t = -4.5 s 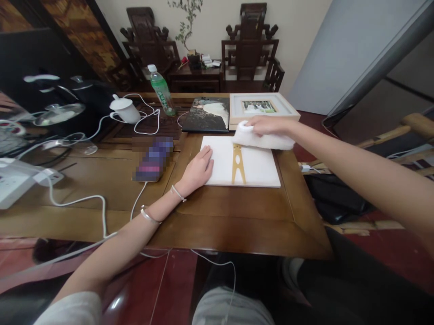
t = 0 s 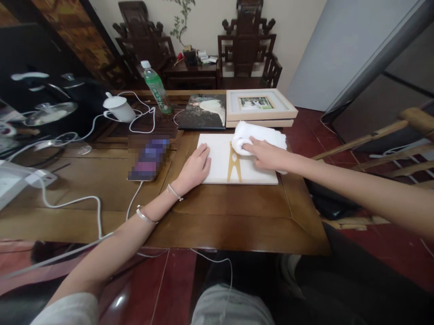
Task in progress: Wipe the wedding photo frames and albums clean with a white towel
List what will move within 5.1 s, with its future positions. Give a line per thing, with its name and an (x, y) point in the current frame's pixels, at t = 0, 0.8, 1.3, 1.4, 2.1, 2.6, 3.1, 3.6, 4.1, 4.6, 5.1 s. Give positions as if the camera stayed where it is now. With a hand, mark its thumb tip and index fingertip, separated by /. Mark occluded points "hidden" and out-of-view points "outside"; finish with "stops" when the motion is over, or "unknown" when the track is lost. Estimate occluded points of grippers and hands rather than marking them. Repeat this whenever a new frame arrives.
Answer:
white folded towel: (258, 140) (248, 160) (242, 152) (242, 165) (237, 140) (225, 172) (238, 137) (219, 136) (261, 140) (265, 167) (261, 136)
left hand: (210, 158)/(211, 149) (210, 158)/(212, 147) (210, 158)/(213, 147) (209, 158)/(212, 147) (211, 156)/(213, 147) (189, 140)/(201, 131) (213, 158)/(215, 147) (213, 159)/(214, 148) stops
right hand: (260, 159)/(241, 150) (248, 180)/(225, 174) (238, 179)/(218, 169) (239, 195)/(218, 185) (232, 158)/(214, 153) (222, 196)/(210, 198) (231, 149)/(222, 150) (216, 136)/(210, 141) (265, 146)/(253, 150) (279, 185)/(264, 191) (262, 147)/(254, 147)

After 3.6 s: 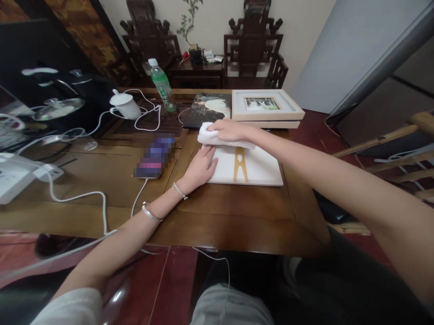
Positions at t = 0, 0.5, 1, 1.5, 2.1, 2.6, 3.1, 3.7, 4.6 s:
white folded towel: (224, 136) (267, 141) (271, 169) (267, 137) (280, 184) (266, 141) (275, 164) (263, 145) (249, 159)
right hand: (221, 136)/(215, 141) (270, 148)/(258, 151) (283, 187)/(268, 192) (267, 148)/(259, 148) (294, 208)/(272, 210) (271, 151)/(264, 151) (280, 184)/(263, 183) (256, 156)/(245, 154) (245, 177)/(225, 175)

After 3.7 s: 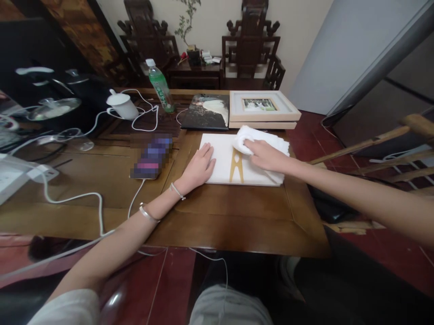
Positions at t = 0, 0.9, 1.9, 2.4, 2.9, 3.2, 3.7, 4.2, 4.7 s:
white folded towel: (260, 145) (246, 159) (242, 156) (217, 134) (258, 135) (272, 165) (267, 155) (262, 138) (275, 179)
right hand: (254, 156)/(243, 154) (243, 177)/(223, 176) (245, 171)/(231, 175) (212, 136)/(204, 139) (254, 135)/(241, 135) (275, 186)/(258, 184) (274, 170)/(264, 173) (266, 150)/(257, 153) (281, 200)/(264, 204)

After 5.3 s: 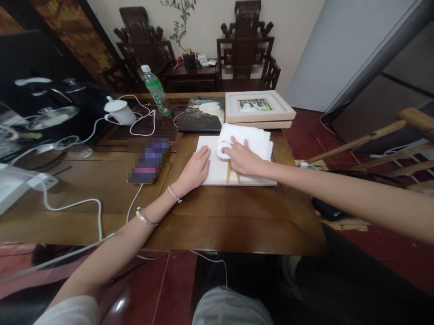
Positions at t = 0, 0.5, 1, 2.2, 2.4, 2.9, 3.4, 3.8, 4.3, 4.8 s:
white folded towel: (245, 143) (242, 178) (235, 144) (214, 135) (230, 133) (261, 145) (261, 171) (263, 137) (265, 161) (263, 166)
left hand: (209, 160)/(212, 151) (208, 160)/(214, 151) (205, 151)/(209, 143) (212, 161)/(214, 150) stops
right hand: (238, 158)/(224, 155) (237, 204)/(218, 200) (224, 161)/(210, 155) (209, 134)/(205, 138) (227, 131)/(221, 133) (267, 147)/(264, 148) (279, 177)/(276, 181) (263, 139)/(257, 141) (280, 175)/(272, 179) (276, 170)/(271, 173)

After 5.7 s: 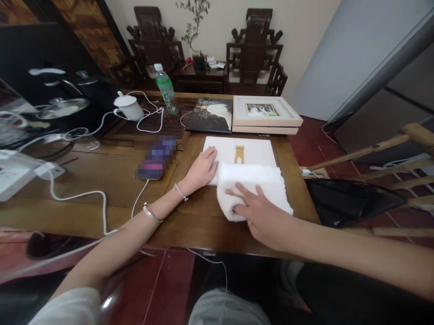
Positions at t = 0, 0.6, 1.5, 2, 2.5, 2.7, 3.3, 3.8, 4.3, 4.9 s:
white folded towel: (252, 190) (244, 139) (247, 163) (227, 161) (249, 161) (242, 142) (255, 138) (281, 179) (259, 148) (250, 187)
left hand: (217, 163)/(219, 152) (217, 162)/(220, 152) (215, 161)/(219, 152) (197, 142)/(204, 138) (216, 159)/(219, 151) (217, 162)/(221, 151) stops
right hand: (255, 218)/(230, 215) (242, 150)/(233, 152) (244, 182)/(226, 179) (216, 184)/(205, 181) (243, 175)/(232, 176) (231, 151)/(225, 152) (252, 134)/(243, 137) (286, 199)/(272, 203) (252, 162)/(240, 155) (252, 213)/(230, 212)

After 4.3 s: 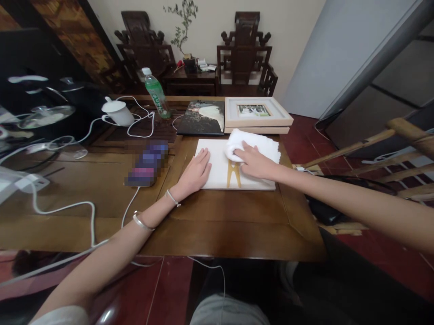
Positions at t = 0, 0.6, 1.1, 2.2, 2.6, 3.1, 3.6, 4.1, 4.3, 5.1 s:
white folded towel: (252, 148) (244, 188) (243, 145) (268, 161) (273, 192) (263, 160) (268, 182) (258, 148) (261, 153) (272, 173)
right hand: (246, 163)/(233, 156) (248, 215)/(225, 215) (236, 161)/(221, 155) (267, 183)/(252, 178) (272, 219)/(259, 219) (267, 175)/(255, 177) (271, 205)/(253, 205) (255, 151)/(247, 154) unknown

